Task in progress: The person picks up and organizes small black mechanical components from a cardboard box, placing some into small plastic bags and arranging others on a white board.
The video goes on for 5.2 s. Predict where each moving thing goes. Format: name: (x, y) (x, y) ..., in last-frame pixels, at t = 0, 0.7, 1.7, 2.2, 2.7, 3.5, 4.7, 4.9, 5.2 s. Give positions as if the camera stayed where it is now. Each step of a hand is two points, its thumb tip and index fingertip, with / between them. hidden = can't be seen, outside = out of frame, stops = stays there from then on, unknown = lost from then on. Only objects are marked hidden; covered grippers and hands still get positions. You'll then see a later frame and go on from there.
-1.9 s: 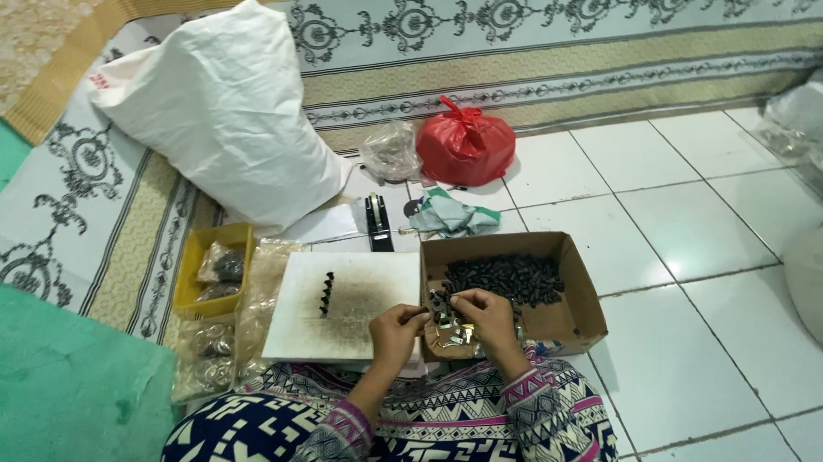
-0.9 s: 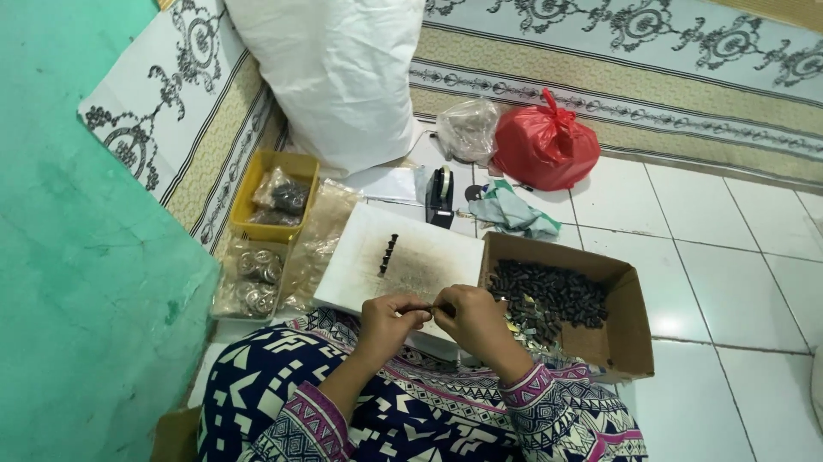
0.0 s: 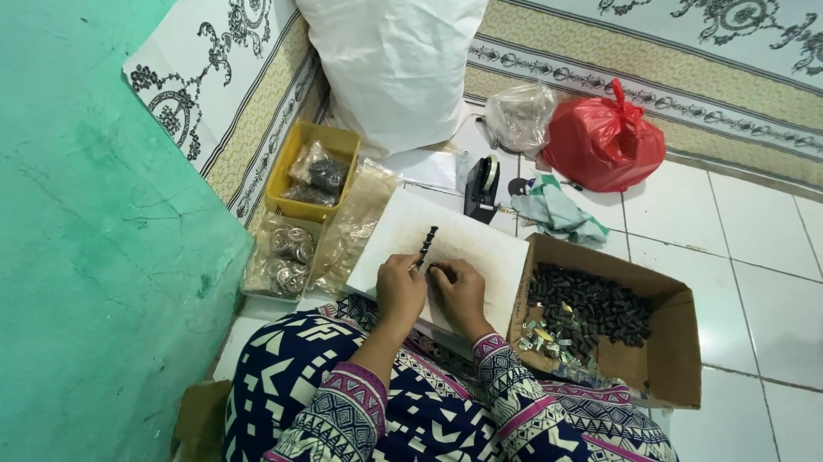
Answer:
small black component: hidden hidden hidden hidden (546, 299) (475, 308) (442, 263) stops
left hand: (413, 273)/(421, 259) (440, 278)/(447, 263) (588, 343)/(589, 335) (586, 343)/(585, 331) (581, 312)/(582, 309) (502, 320)/(504, 311) (446, 260)/(459, 242) (445, 267)/(459, 247) (448, 266)/(462, 248)
right hand: (435, 271)/(437, 266) (465, 281)/(464, 268) (590, 330)/(582, 327) (603, 327)/(598, 333) (584, 312)/(581, 308) (518, 319)/(516, 314) (460, 268)/(461, 262) stops

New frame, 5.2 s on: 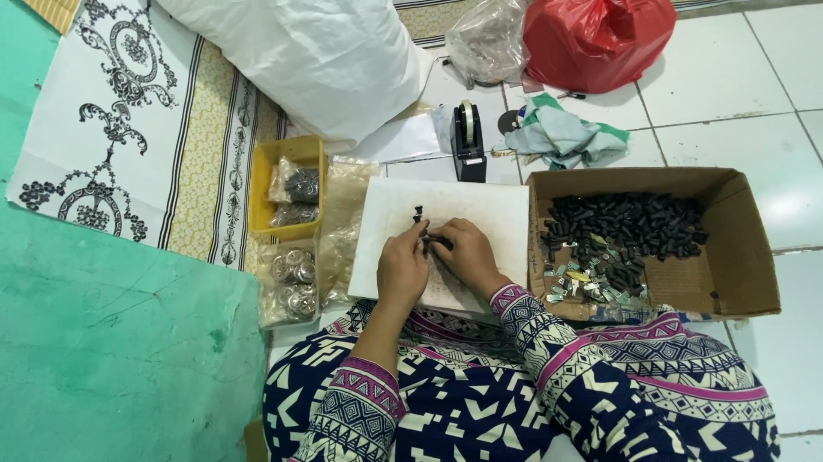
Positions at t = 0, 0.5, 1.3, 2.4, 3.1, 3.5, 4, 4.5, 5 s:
small black component: (428, 237) (412, 240) stops
small black component: hidden hidden hidden (490, 262) (470, 261) (468, 264) (462, 257) (438, 228) (421, 227)
left hand: (417, 248)/(426, 224) (492, 254)/(496, 238) (593, 258)/(590, 248) (509, 283)/(504, 273) (462, 275)/(465, 268) (457, 275)/(460, 269) (450, 270)/(454, 261) (412, 241)/(419, 229) (392, 238)/(400, 213)
right hand: (436, 244)/(434, 236) (531, 246)/(526, 234) (600, 241)/(596, 244) (505, 271)/(508, 267) (479, 269)/(477, 266) (469, 272)/(468, 271) (463, 270)/(460, 263) (432, 240)/(434, 229) (418, 235)/(418, 228)

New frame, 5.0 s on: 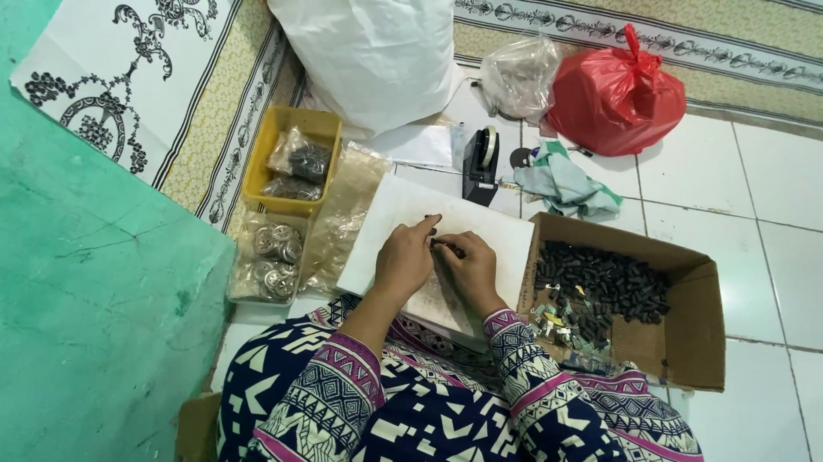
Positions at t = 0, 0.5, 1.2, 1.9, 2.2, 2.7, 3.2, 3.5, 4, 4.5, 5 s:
small black component: (433, 240) (437, 242) (416, 245) stops
small black component: hidden hidden hidden hidden hidden (552, 286) (462, 283) (452, 276) (439, 272) (434, 237) (436, 239)
left hand: (420, 244)/(433, 222) (426, 245)/(438, 226) (551, 304)/(558, 290) (563, 312)/(570, 308) (559, 309)/(562, 309) (576, 297)/(572, 293) (482, 304)/(480, 298) (449, 295)/(454, 287) (426, 284)/(431, 276) (416, 245)/(423, 236) (405, 239)/(422, 230)
right hand: (438, 248)/(440, 240) (443, 251)/(441, 240) (594, 306)/(591, 291) (584, 312)/(576, 315) (589, 309)/(578, 312) (581, 294)/(576, 294) (514, 288)/(511, 284) (468, 289)/(468, 286) (440, 281)/(441, 281) (428, 251)/(433, 241) (434, 249)/(437, 240)

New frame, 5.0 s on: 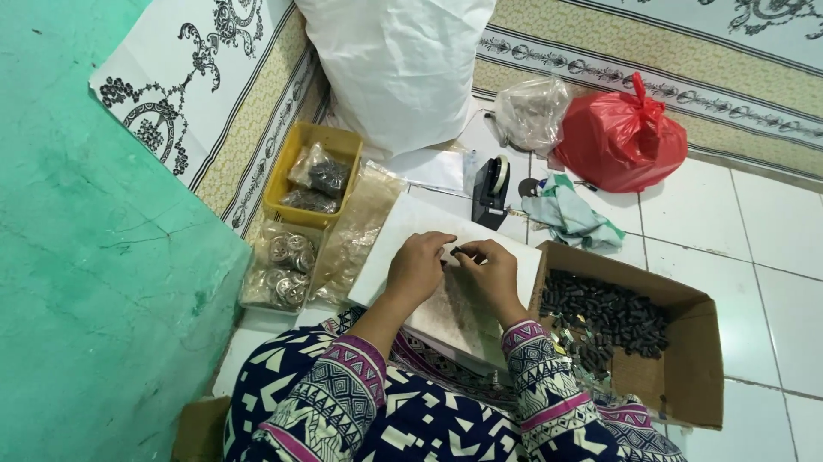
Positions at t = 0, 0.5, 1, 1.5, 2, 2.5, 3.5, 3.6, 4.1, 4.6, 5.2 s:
small black component: hidden hidden hidden hidden hidden (581, 338) (481, 322) (478, 322) (468, 290) (463, 247) (445, 242)
left hand: (437, 246)/(452, 239) (432, 257)/(453, 242) (475, 273)/(485, 262) (575, 352)/(584, 342) (585, 356)/(593, 351) (593, 346)/(592, 341) (492, 337)/(487, 324) (487, 335)/(482, 325) (475, 305)/(467, 295) (439, 246)/(453, 236) (433, 248)/(452, 241)
right hand: (459, 258)/(463, 251) (453, 261)/(453, 251) (508, 278)/(507, 264) (617, 356)/(616, 343) (612, 348)/(604, 341) (614, 342)/(608, 339) (510, 335)/(510, 331) (502, 333)/(505, 332) (491, 302)/(493, 283) (472, 252)/(474, 244) (458, 248)/(457, 242)

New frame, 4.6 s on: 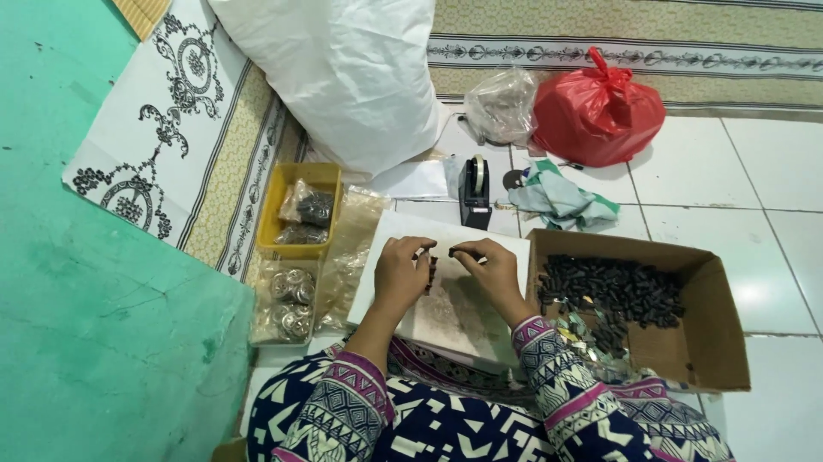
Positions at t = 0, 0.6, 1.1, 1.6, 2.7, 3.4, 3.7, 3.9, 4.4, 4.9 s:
small black component: (453, 252) (436, 251) stops
small black component: hidden hidden hidden hidden hidden (588, 308) (564, 312) (542, 322) (496, 328) (483, 333)
left hand: (423, 257)/(433, 245) (419, 260)/(435, 249) (420, 263)/(437, 251) (481, 278)/(486, 267) (580, 321)/(587, 323) (577, 310)/(585, 309) (565, 324)/(569, 318) (548, 332)/(543, 326) (494, 340)/(493, 327) (483, 337)/(483, 327)
right hand: (457, 255)/(458, 247) (446, 254)/(444, 248) (450, 257)/(446, 248) (527, 275)/(524, 264) (602, 304)/(604, 306) (600, 320)/(599, 313) (576, 320)/(573, 313) (557, 321)/(551, 314) (507, 331)/(505, 323) (496, 337)/(495, 333)

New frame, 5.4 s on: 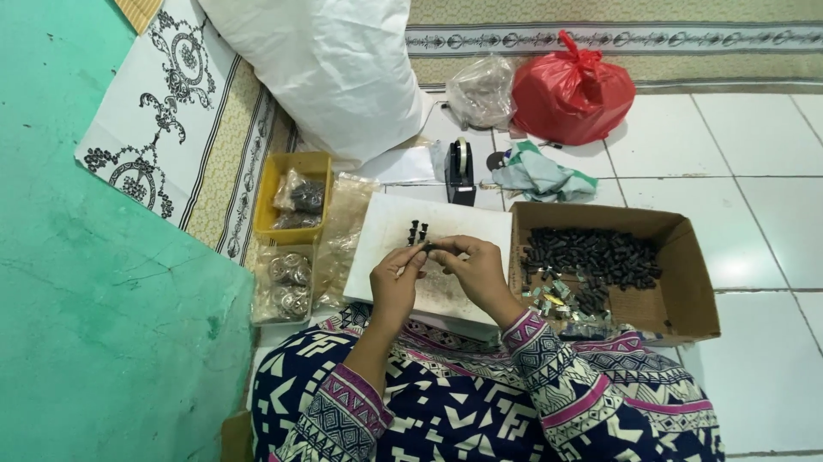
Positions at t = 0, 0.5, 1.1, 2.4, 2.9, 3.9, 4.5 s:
small black component: (428, 248) (423, 263) (428, 264) (419, 265) stops
small black component: hidden hidden hidden hidden (591, 277) (468, 293) (457, 283)
left hand: (423, 252)/(423, 244) (409, 269)/(413, 255) (423, 271)/(421, 257) (565, 290)/(571, 287) (586, 283)/(586, 277) (466, 301)/(463, 289) (457, 295)/(455, 284)
right hand: (434, 256)/(434, 246) (430, 264)/(429, 257) (432, 268)/(433, 259) (593, 283)/(592, 287) (602, 273)/(598, 272) (476, 292)/(475, 286) (468, 284)/(463, 281)

